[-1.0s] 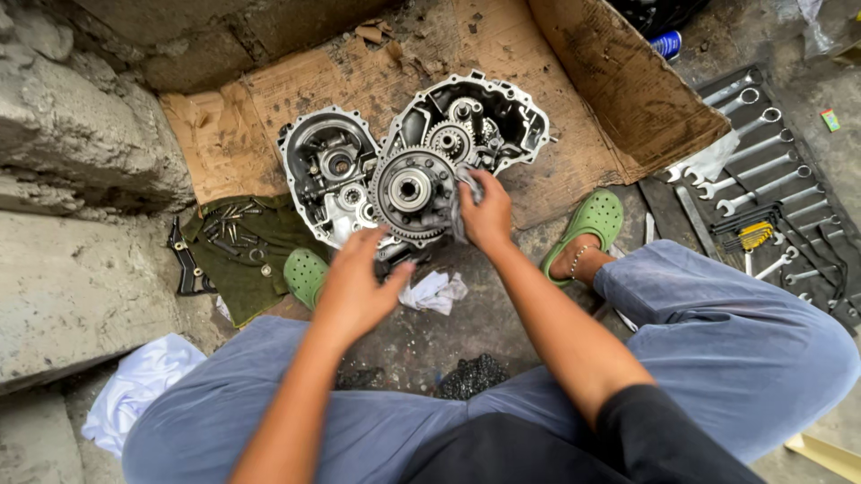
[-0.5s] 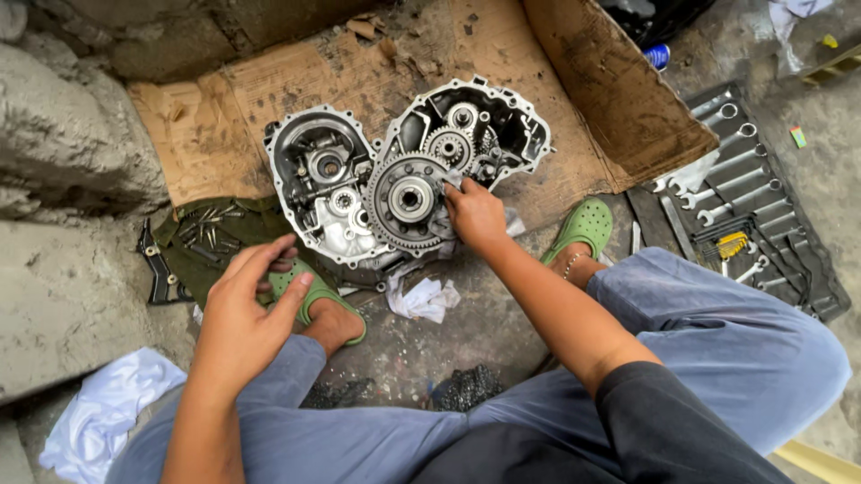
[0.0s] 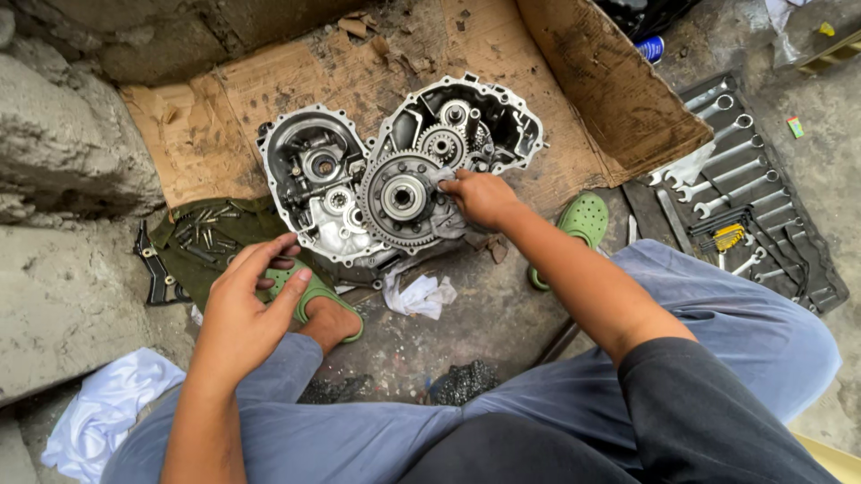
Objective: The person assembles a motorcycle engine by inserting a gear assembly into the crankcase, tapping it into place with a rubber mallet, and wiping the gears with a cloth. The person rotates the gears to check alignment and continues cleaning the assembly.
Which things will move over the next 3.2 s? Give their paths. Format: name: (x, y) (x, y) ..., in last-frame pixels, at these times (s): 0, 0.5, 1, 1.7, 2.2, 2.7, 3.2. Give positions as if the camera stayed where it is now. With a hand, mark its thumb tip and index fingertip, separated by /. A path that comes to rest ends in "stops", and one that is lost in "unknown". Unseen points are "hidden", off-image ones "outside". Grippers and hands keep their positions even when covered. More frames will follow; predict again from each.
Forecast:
grey wiping cloth: (451, 212) (455, 216) (464, 194) (497, 158) (465, 206) (372, 260) (342, 231)
left hand: (306, 275)/(294, 235) (309, 279)/(298, 239) (294, 288)/(280, 249) (297, 283)/(282, 244) (295, 278)/(279, 242) (386, 284)/(357, 226) (333, 231)/(318, 216)
right hand: (454, 196)/(442, 188) (454, 187)/(453, 178) (464, 189)/(444, 186) (443, 174)/(441, 177) (440, 180)/(431, 172) (379, 227)/(376, 225) (425, 209)/(429, 205)

